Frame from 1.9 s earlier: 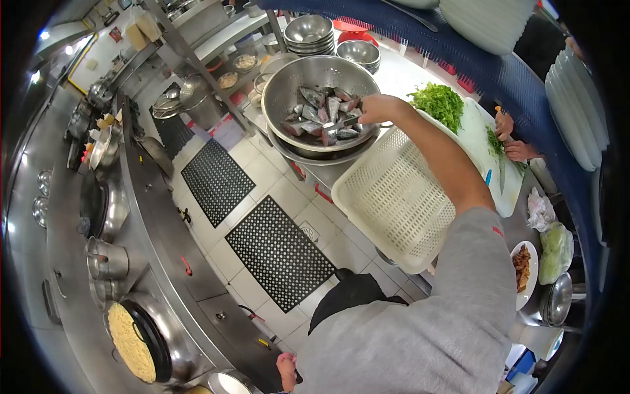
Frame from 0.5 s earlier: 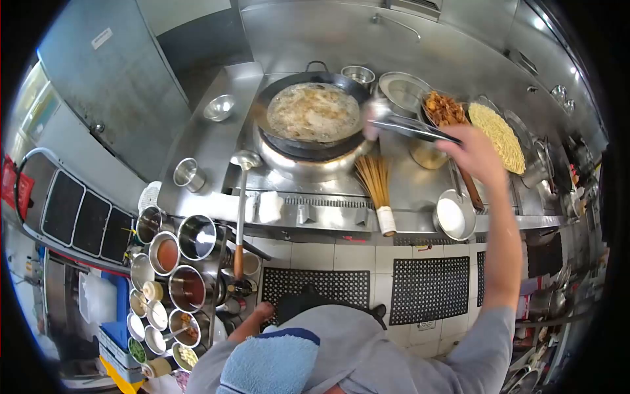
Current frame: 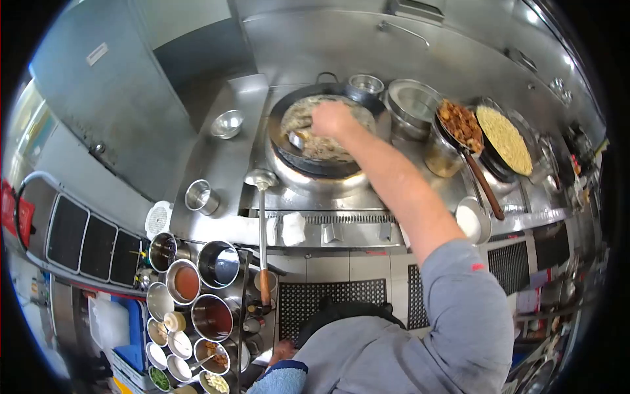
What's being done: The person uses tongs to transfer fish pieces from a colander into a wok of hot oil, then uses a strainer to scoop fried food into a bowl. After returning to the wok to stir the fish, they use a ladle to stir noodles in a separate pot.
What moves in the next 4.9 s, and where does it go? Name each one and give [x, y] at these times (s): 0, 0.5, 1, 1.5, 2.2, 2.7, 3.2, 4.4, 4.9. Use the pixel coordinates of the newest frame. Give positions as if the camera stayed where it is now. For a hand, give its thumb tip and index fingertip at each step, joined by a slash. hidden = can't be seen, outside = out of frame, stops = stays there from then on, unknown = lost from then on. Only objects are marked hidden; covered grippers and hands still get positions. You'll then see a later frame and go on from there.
metal tongs: [301, 137] [584, 215] hidden outside hidden hidden hidden hidden hidden
left hand: [292, 339]/[295, 343] [335, 302]/[334, 304] [445, 289]/[444, 290] [457, 285]/[456, 285] [500, 283]/[497, 283] [492, 280]/[489, 281] [491, 283]/[490, 284] [491, 284]/[490, 286] [462, 288]/[461, 290]
right hand: [316, 129]/[324, 121] [582, 238]/[583, 230] unknown

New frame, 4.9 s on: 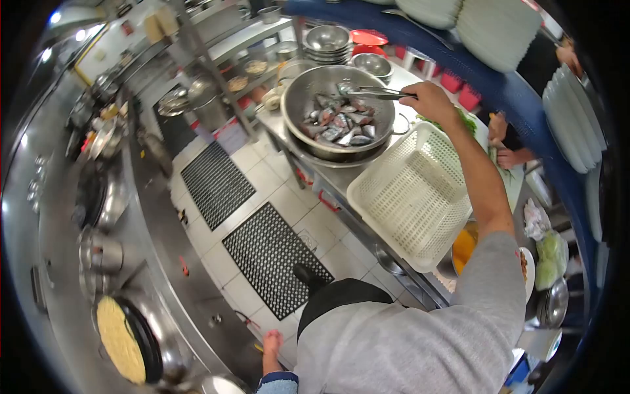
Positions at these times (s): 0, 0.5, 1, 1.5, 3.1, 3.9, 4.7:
metal tongs: [379, 93] [281, 92] [342, 100] [388, 110] [295, 107] hidden hidden
raw fish piece: [345, 89] [350, 97] [355, 105] [360, 113] hidden hidden hidden
left hand: [275, 331]/[278, 331] [338, 384]/[343, 384] outside [298, 367]/[301, 365] [330, 385]/[332, 385] [411, 391]/[412, 392] outside
right hand: [402, 102]/[405, 97] [324, 94]/[320, 82] [360, 130]/[363, 121] [413, 113]/[414, 107] [352, 103]/[337, 90] unknown

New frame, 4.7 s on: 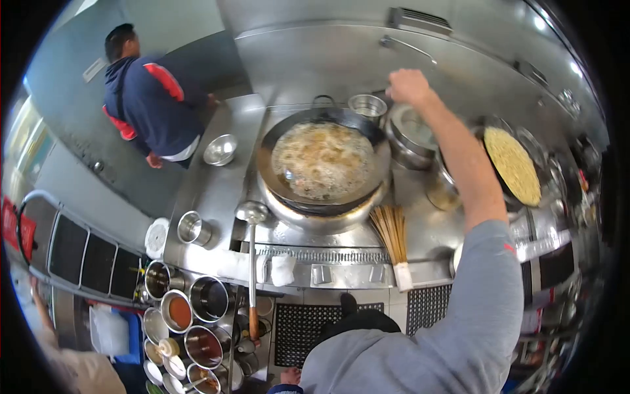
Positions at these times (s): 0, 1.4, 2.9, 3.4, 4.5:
metal tongs: [380, 93] hidden hidden hidden [373, 163]
left hand: [298, 362]/[300, 365] [428, 331]/[423, 332] [430, 335]/[426, 337] [377, 334]/[370, 335] [312, 380]/[314, 381]

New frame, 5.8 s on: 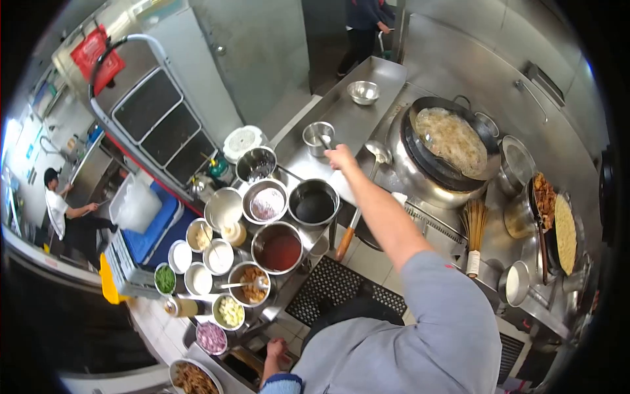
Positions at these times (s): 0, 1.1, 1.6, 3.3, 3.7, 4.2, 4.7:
metal tongs: [323, 141] [341, 146] [341, 146] hidden hidden hidden hidden
left hand: [283, 340]/[285, 339] [456, 225]/[457, 220] [459, 174]/[452, 172] [448, 166]/[440, 165] unknown
right hand: [324, 153]/[331, 154] [451, 332]/[451, 328] [441, 342]/[439, 342] [406, 383]/[403, 382] unknown

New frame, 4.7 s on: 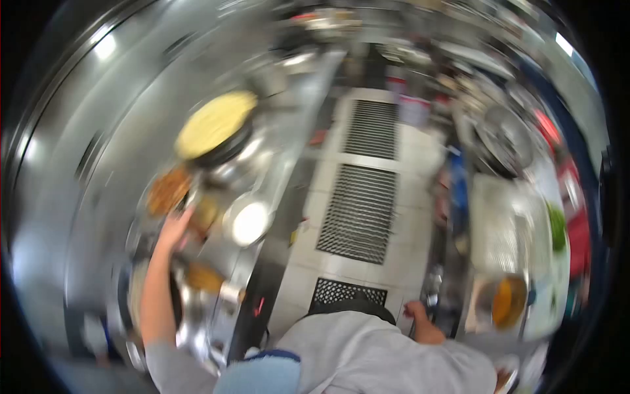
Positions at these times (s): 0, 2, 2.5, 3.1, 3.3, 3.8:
wire strainer with wooden handle: [175, 197] hidden [266, 184] [483, 320] [504, 343] [514, 363]
heap of fried brown meat pieces: [168, 190] hidden [280, 171] [499, 329] [516, 354] [517, 378]

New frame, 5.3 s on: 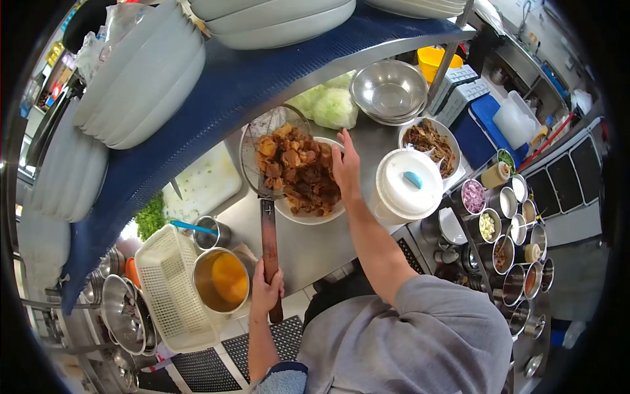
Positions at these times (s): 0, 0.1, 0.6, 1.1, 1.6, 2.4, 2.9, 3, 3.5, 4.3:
wire strainer with wooden handle: [273, 167] [272, 166] [268, 164] [269, 158] [267, 160] [259, 170] [246, 177] [239, 179] [221, 195] hidden
heap of fried brown meat pieces: [292, 162] [292, 162] [286, 160] [298, 166] [302, 178] [314, 179] [314, 179] [314, 179] [314, 179] hidden
left hand: [282, 271]/[276, 263] [280, 272]/[275, 262] [281, 271]/[274, 259] [276, 269]/[266, 252] [272, 270]/[261, 255] [271, 283]/[257, 267] [261, 290]/[245, 276] [259, 290]/[242, 276] [262, 306]/[251, 287] unknown
right hand: [339, 145]/[346, 131] [340, 148]/[347, 134] [344, 156]/[350, 144] [318, 154]/[329, 135] [312, 159]/[317, 144] [295, 174]/[294, 158] [274, 180]/[274, 177] [278, 186]/[278, 183] [321, 269]/[316, 264] [375, 372]/[370, 373]

